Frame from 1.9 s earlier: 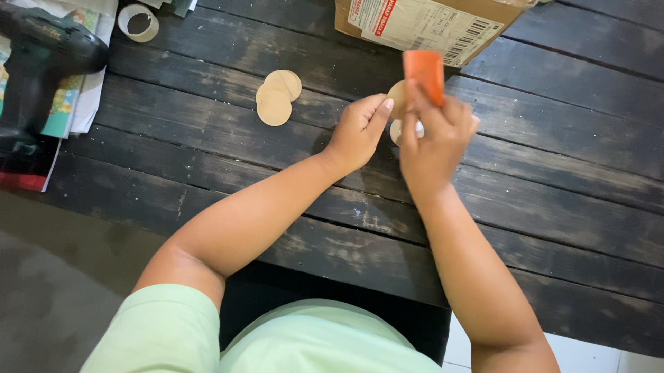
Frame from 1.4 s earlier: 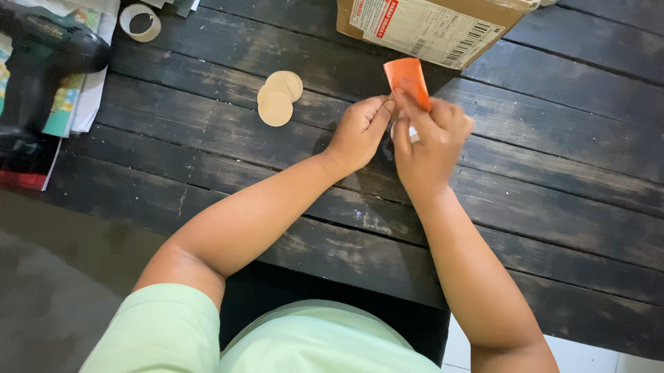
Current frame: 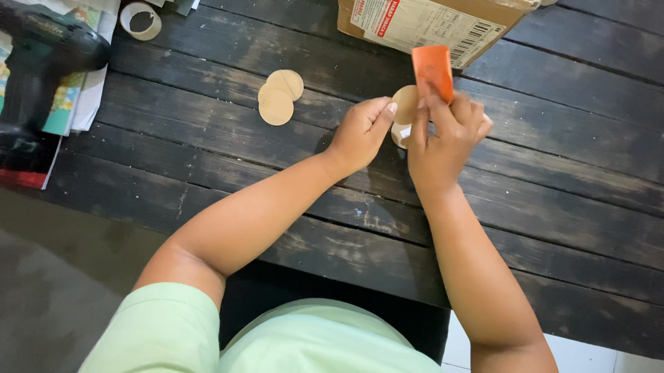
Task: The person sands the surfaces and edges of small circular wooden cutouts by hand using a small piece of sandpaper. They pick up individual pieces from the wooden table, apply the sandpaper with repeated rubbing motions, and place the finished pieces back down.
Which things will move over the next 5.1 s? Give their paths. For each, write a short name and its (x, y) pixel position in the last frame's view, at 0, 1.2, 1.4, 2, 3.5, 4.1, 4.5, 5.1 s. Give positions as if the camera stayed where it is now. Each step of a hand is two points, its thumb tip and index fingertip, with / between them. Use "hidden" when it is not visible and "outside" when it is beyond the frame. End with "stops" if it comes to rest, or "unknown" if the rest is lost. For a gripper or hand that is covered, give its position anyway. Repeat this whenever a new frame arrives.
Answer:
orange sandpaper: (433, 70) (414, 75) (411, 75) (425, 69) (427, 71) (428, 70) stops
round wooden disc: (407, 105) (395, 98) (392, 98) (392, 80) (392, 79) (394, 81) stops
left hand: (391, 105)/(396, 123) (387, 102)/(390, 123) (385, 98)/(394, 118) (375, 87)/(382, 108) (375, 90)/(387, 89) (375, 88)/(388, 100) (378, 87)/(383, 112) (380, 92)/(392, 99)
right hand: (424, 101)/(420, 105) (411, 109)/(405, 111) (409, 107)/(404, 109) (408, 110)/(409, 90) (412, 111)/(413, 91) (408, 112)/(413, 88) (409, 112)/(412, 90) (416, 111)/(418, 85)

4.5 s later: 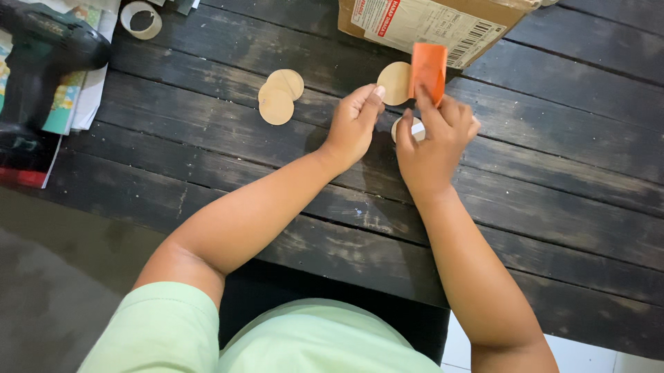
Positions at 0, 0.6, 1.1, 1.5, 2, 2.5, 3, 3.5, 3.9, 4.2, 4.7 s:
orange sandpaper: (428, 72) (433, 70) (426, 73) (402, 80) (402, 80) (403, 79) (411, 73) (406, 80) (416, 75) (413, 77) (421, 77)
round wooden disc: (395, 83) (398, 85) (396, 86) (384, 89) (384, 89) (385, 93) (393, 96) (398, 100) (402, 103) (399, 105) (403, 109)
left hand: (379, 88)/(384, 113) (381, 93)/(393, 100) (382, 94)/(387, 115) (385, 88)/(395, 109) (384, 93)/(396, 110) (387, 92)/(396, 111) (384, 96)/(391, 118) (392, 101)/(401, 122) (388, 102)/(400, 121) (391, 101)/(400, 120) (389, 104)/(388, 128)
right hand: (409, 112)/(412, 91) (416, 112)/(418, 85) (414, 114)/(413, 92) (397, 122)/(395, 106) (392, 124)/(391, 106) (398, 121)/(393, 109) (404, 120)/(400, 102) (400, 106)/(402, 104) (414, 104)/(416, 109) (414, 102)/(412, 113) (420, 100)/(417, 108)

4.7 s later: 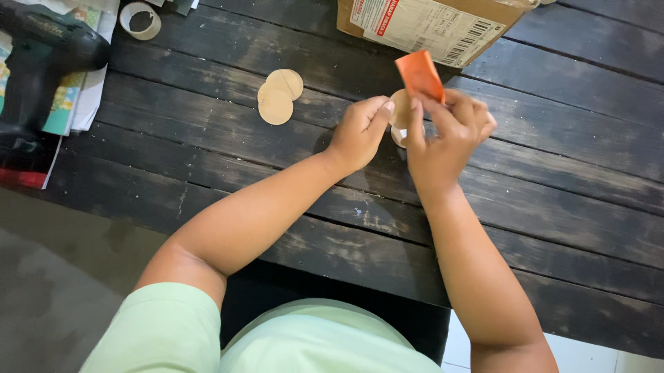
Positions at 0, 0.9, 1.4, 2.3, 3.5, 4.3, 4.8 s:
orange sandpaper: (420, 76) (407, 79) (412, 81) (440, 72) (406, 81) (438, 71) (427, 73)
round wooden disc: (403, 108) (394, 108) (391, 96) (398, 91) (383, 86) (402, 87) (396, 87)
left hand: (388, 103)/(387, 127) (387, 101)/(388, 124) (380, 95)/(386, 120) (380, 93)/(383, 118) (386, 93)/(399, 108) (388, 95)/(396, 116) (385, 97)/(395, 115)
right hand: (419, 99)/(416, 107) (405, 104)/(405, 112) (404, 108)/(405, 110) (430, 97)/(423, 94) (401, 109)/(392, 107) (422, 100)/(421, 100) (413, 104)/(414, 110)

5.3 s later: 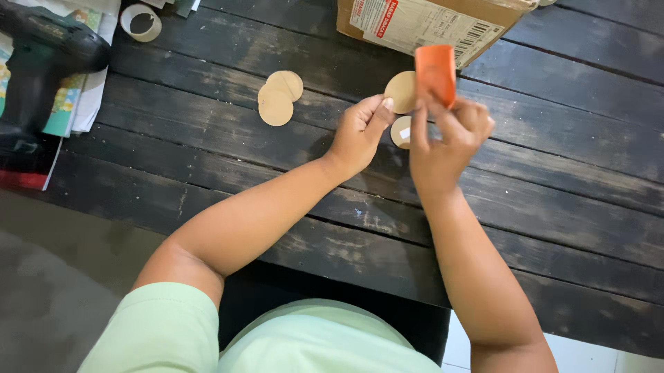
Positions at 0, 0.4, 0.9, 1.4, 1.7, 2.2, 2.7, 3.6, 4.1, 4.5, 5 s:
orange sandpaper: (436, 73) (409, 80) (409, 79) (402, 81) (414, 73) (419, 71) (437, 71) (471, 68) (482, 70) (484, 71) (475, 71)
round wooden disc: (403, 92) (390, 95) (394, 99) (397, 102) (398, 103) (402, 101) (404, 93) (394, 91) (292, 53) (274, 69) (274, 69)
left hand: (390, 99)/(394, 124) (391, 98)/(395, 125) (391, 104)/(394, 129) (393, 100)/(390, 129) (391, 102)/(387, 132) (390, 105)/(393, 130) (385, 100)/(388, 127) (376, 92)/(379, 118) (279, 32)/(281, 63) (280, 47)/(243, 49) (415, 157)/(420, 132)
right hand: (423, 103)/(422, 111) (404, 111)/(403, 111) (407, 106)/(406, 117) (399, 106)/(398, 113) (412, 103)/(414, 115) (420, 101)/(417, 108) (428, 100)/(425, 95) (457, 93)/(458, 85) (476, 94)/(474, 88) (478, 96)/(474, 90) (467, 97)/(468, 91)

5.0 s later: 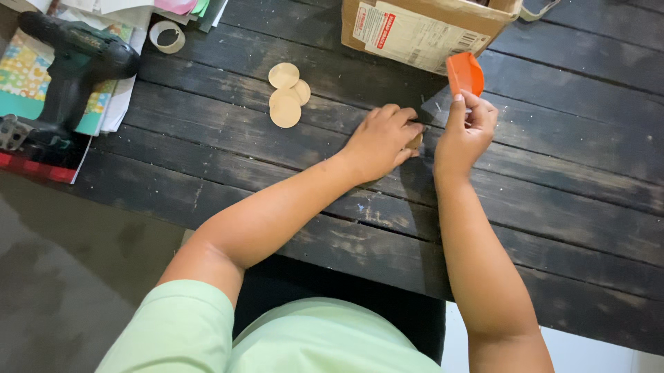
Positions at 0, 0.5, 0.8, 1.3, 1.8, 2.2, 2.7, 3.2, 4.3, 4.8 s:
orange sandpaper: (465, 76) (466, 72) (455, 75) (424, 76) (430, 78) (427, 83) (418, 85) (395, 93) stops
round wooden disc with white strip: (413, 138) (391, 104) (390, 102) (401, 112) (409, 108) (401, 104) (395, 95) hidden (392, 121) (393, 119)
left hand: (412, 155)/(417, 132) (388, 100)/(386, 97) (385, 94)/(390, 89) (394, 120)/(394, 105) (400, 116)/(402, 117) (392, 113)/(393, 132) (387, 101)/(386, 123) (390, 104)/(380, 125) (385, 112)/(388, 131) (391, 108)/(387, 130)
right hand: (459, 99)/(460, 94) (458, 98)/(459, 92) (451, 98)/(451, 94) (421, 101)/(424, 94) (427, 97)/(432, 96) (416, 103)/(425, 107) (410, 102)/(412, 100) (396, 110)/(390, 109) (400, 109)/(396, 118) (393, 112)/(389, 119)

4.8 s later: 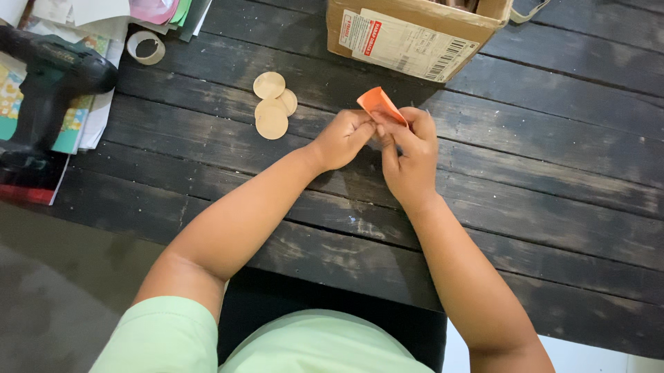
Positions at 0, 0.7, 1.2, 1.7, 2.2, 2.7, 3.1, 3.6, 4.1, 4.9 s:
orange sandpaper: (382, 107) (401, 98) (400, 98) (396, 104) (391, 110) (396, 101) (392, 101) (404, 96) (415, 95) (387, 103)
round wooden disc with white strip: (383, 128) (384, 125) (385, 126) (378, 118) (376, 96) (378, 91) (375, 94) (382, 104) (392, 114) hidden
left hand: (381, 118)/(377, 142) (373, 123)/(366, 141) (372, 124)/(367, 141) (376, 114)/(384, 131) (370, 108)/(368, 127) (371, 107)/(371, 122) (372, 106)/(374, 124) (373, 113)/(374, 130) (376, 122)/(381, 134) (382, 117)/(389, 137)
right hand: (382, 123)/(379, 131) (396, 116)/(392, 120) (398, 116)/(395, 121) (386, 124)/(382, 113) (376, 135)/(376, 118) (388, 124)/(386, 108) (386, 125)/(380, 110) (398, 120)/(391, 104) (409, 115)/(401, 101) (386, 127)/(379, 122)

